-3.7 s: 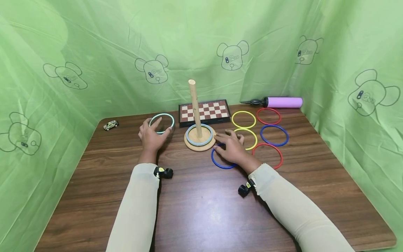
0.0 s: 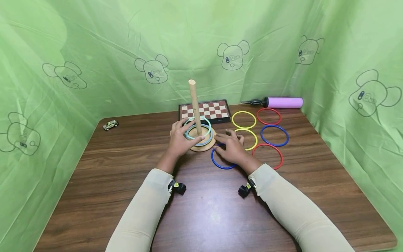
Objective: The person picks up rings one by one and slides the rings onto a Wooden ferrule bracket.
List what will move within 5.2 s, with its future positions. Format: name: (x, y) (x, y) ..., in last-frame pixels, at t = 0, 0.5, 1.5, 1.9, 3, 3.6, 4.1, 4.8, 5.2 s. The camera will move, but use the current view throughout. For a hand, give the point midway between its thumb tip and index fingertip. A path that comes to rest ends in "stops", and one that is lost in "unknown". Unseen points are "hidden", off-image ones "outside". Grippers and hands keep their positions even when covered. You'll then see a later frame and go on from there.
dark blue plastic ring: (226, 156) (226, 156) (226, 156) (226, 156) (226, 156) (226, 156) (226, 157) (227, 151) (226, 144)
left hand: (198, 129) (198, 132) (199, 133) (199, 133) (189, 138) stops
right hand: (213, 142) (213, 142) (213, 141) (213, 142) (222, 156) (223, 161) (223, 161) (225, 156) (224, 150)

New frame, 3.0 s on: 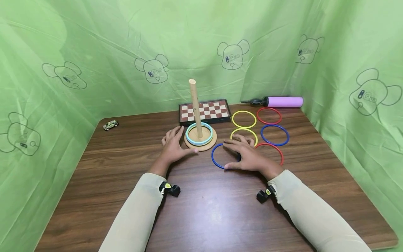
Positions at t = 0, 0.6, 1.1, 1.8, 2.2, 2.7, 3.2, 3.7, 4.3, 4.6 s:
dark blue plastic ring: (226, 155) (226, 156) (227, 156) (227, 150) (227, 143) (225, 136) (222, 131) (217, 113) (207, 90) (202, 88)
right hand: (222, 155) (224, 160) (224, 160) (225, 156) (224, 150) (222, 141) (216, 135) (213, 116) (204, 91) (199, 87)

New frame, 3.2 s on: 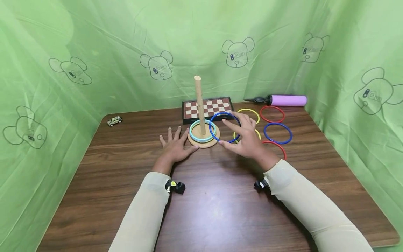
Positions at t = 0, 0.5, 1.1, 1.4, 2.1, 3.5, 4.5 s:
dark blue plastic ring: (225, 128) (221, 110) (212, 87) (207, 85) (204, 108) (203, 126) (203, 127)
right hand: (220, 132) (218, 113) (210, 88) (204, 84) (204, 105) (200, 126) (200, 128)

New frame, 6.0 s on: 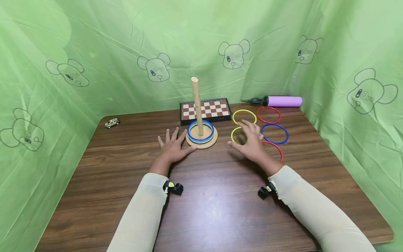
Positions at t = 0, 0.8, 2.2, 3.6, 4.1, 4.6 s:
dark blue plastic ring: (275, 134) (275, 134) (275, 134) (275, 134) (277, 130) (269, 127)
right hand: (232, 133) (267, 130) (280, 134) (278, 136) (279, 132) (272, 130)

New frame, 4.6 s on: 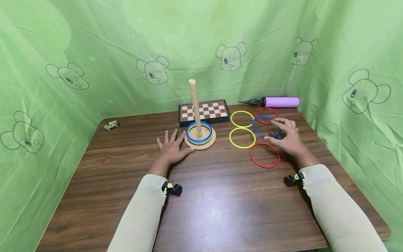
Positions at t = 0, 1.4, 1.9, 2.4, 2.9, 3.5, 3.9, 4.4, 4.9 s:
dark blue plastic ring: (266, 127) (233, 108) (220, 89) (203, 84) (200, 105) (199, 123) (199, 126) (199, 129) (198, 130)
right hand: (269, 130) (234, 111) (220, 92) (204, 87) (200, 106) (199, 123) (200, 126) (199, 129) (199, 131)

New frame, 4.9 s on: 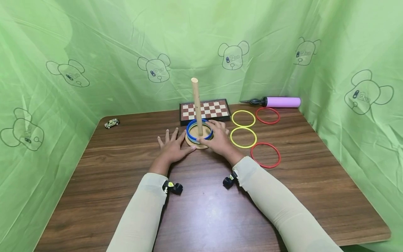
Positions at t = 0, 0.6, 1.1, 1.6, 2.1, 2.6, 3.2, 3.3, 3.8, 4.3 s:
right hand: (200, 130) (200, 131) (200, 132) (207, 135) (217, 137) (231, 140) (247, 144) (251, 144) (264, 147) (268, 151)

